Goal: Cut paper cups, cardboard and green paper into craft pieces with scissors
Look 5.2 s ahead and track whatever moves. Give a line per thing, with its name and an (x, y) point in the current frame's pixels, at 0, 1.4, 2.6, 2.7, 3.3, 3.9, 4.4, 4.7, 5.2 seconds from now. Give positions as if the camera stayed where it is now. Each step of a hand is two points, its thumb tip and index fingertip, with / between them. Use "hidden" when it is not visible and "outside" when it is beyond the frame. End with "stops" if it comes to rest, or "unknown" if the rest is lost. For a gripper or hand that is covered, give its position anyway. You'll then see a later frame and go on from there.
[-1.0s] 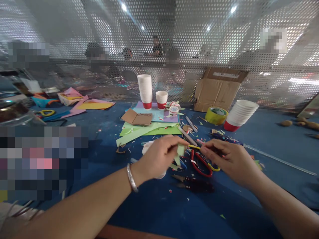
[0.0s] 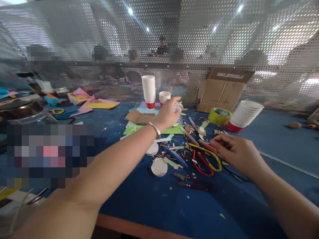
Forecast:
red and yellow scissors: (201, 155) (201, 143) hidden hidden (195, 157) stops
brown cardboard sheet with print marks: (140, 118) (166, 107) (178, 177) (180, 177) (187, 192) (176, 172) (152, 127) (141, 117) (141, 122)
corrugated cardboard strip: hidden hidden hidden hidden hidden (215, 160) (209, 150) (206, 145) (195, 150)
left hand: (179, 111)/(181, 98) (162, 116)/(156, 108) (191, 167)/(181, 159) (195, 172)/(185, 163) (202, 173)/(181, 163) (191, 145)/(180, 146) (155, 111)/(150, 117) (132, 110)/(132, 111) (191, 140)/(186, 135)
right hand: (210, 142)/(211, 146) (207, 150)/(206, 143) (194, 154)/(194, 153) (194, 156)/(195, 163) (203, 152)/(205, 169) (218, 139)/(221, 158) unknown

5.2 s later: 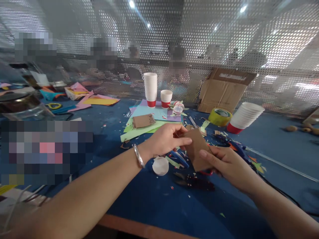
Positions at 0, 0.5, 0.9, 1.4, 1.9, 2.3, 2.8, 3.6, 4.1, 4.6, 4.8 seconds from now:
red and yellow scissors: (200, 156) (200, 156) (202, 147) (207, 142) (213, 135) (221, 144) (226, 152) (218, 145) (214, 152) stops
corrugated cardboard strip: (198, 149) (166, 112) (163, 109) (209, 145) (210, 150) (192, 130) (185, 124) (181, 123) (189, 127) stops
left hand: (194, 139)/(189, 134) (163, 110)/(157, 109) (161, 108)/(156, 105) (198, 132)/(198, 131) (202, 138)/(196, 139) (190, 132)/(186, 123) (189, 130)/(184, 121) (184, 121)/(179, 114) (193, 128)/(185, 121) stops
right hand: (198, 152)/(199, 163) (206, 161)/(203, 160) (206, 154)/(206, 148) (205, 152)/(206, 140) (207, 148)/(205, 138) (213, 142)/(209, 136) (220, 144)/(212, 140) (207, 150)/(207, 139) (198, 159)/(202, 150) (198, 159)/(202, 150) (198, 156)/(201, 148)

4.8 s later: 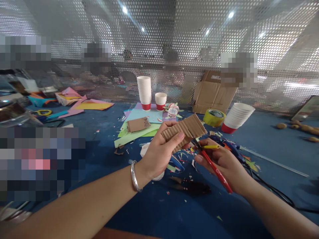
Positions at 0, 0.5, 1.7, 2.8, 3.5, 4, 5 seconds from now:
corrugated cardboard strip: (183, 132) (184, 132) (184, 132) (183, 133) (185, 135) (188, 138) (191, 144)
left hand: (187, 132)/(179, 127) (186, 133)/(180, 128) (187, 133)/(179, 127) (187, 134)/(178, 129) (190, 138)/(179, 133) (192, 142)/(181, 136) (195, 147)/(184, 142)
right hand: (193, 160)/(195, 151) (192, 160)/(195, 151) (194, 162)/(196, 151) (193, 162)/(196, 163) (191, 158)/(191, 159) (191, 159)/(191, 161) (193, 157)/(196, 171)

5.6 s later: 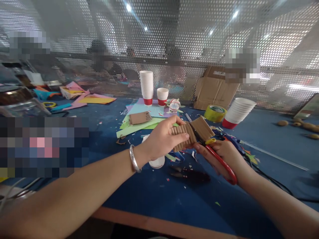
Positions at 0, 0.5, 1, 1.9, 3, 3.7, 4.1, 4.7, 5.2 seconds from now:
red and yellow scissors: (210, 149) (208, 151) (205, 151) (200, 157) (209, 149) (211, 149) stops
corrugated cardboard strip: (185, 135) (174, 137) (169, 139) stops
small cardboard square: (202, 128) (199, 128) (193, 130) (185, 131) (191, 128) (193, 128) (194, 129) (196, 133) (196, 135)
left hand: (192, 136)/(184, 129) (183, 138)/(184, 128) (183, 119)/(182, 128) (181, 129)/(183, 127) (186, 131)/(184, 127) (189, 129)/(186, 129) (191, 124)/(187, 133) (193, 129)/(189, 136) (196, 132)/(191, 139)
right hand: (192, 146)/(208, 159) (190, 148)/(198, 154) (188, 150)/(200, 158) (185, 171)/(193, 161) (192, 157)/(198, 151) (192, 147)/(204, 154) (193, 146)/(206, 155) (193, 146)/(203, 155) (193, 147)/(203, 156)

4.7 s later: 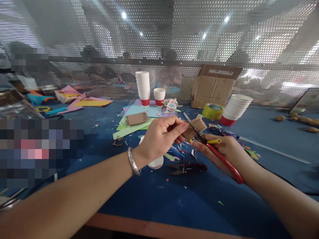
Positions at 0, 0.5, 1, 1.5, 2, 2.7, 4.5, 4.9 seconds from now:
red and yellow scissors: (211, 146) (211, 146) (211, 147) (211, 148) (209, 145) (205, 149) stops
small cardboard square: (194, 129) (194, 131) (194, 130) (193, 130) (180, 134) (180, 136) (157, 161) (157, 162)
left hand: (191, 125)/(187, 133) (194, 128)/(190, 135) (197, 129)/(190, 136) (195, 132)/(189, 138) (185, 132)/(183, 135) (186, 131)/(184, 137) (159, 159)/(153, 159) (154, 153)/(155, 158)
right hand: (192, 143)/(203, 152) (192, 144)/(202, 154) (192, 147)/(205, 153) (193, 146)/(205, 153) (193, 144)/(205, 152) (186, 164)/(193, 150) (189, 153)/(194, 146) (189, 152)/(195, 148)

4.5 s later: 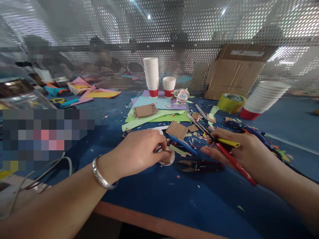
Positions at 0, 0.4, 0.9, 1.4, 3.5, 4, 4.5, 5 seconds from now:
red and yellow scissors: (222, 146) (222, 147) (222, 148) (222, 148) (219, 149) (218, 150) (217, 151) (216, 152)
small cardboard square: (166, 156) (166, 157) (165, 154) (166, 155) (167, 154) (165, 153) (164, 142) (184, 135)
left hand: (169, 153)/(162, 153) (164, 147)/(164, 152) (170, 155)/(168, 145) (163, 147)/(167, 146) (168, 154)/(169, 141) (170, 159)/(158, 152) (173, 150)/(169, 150) (189, 139)/(193, 138)

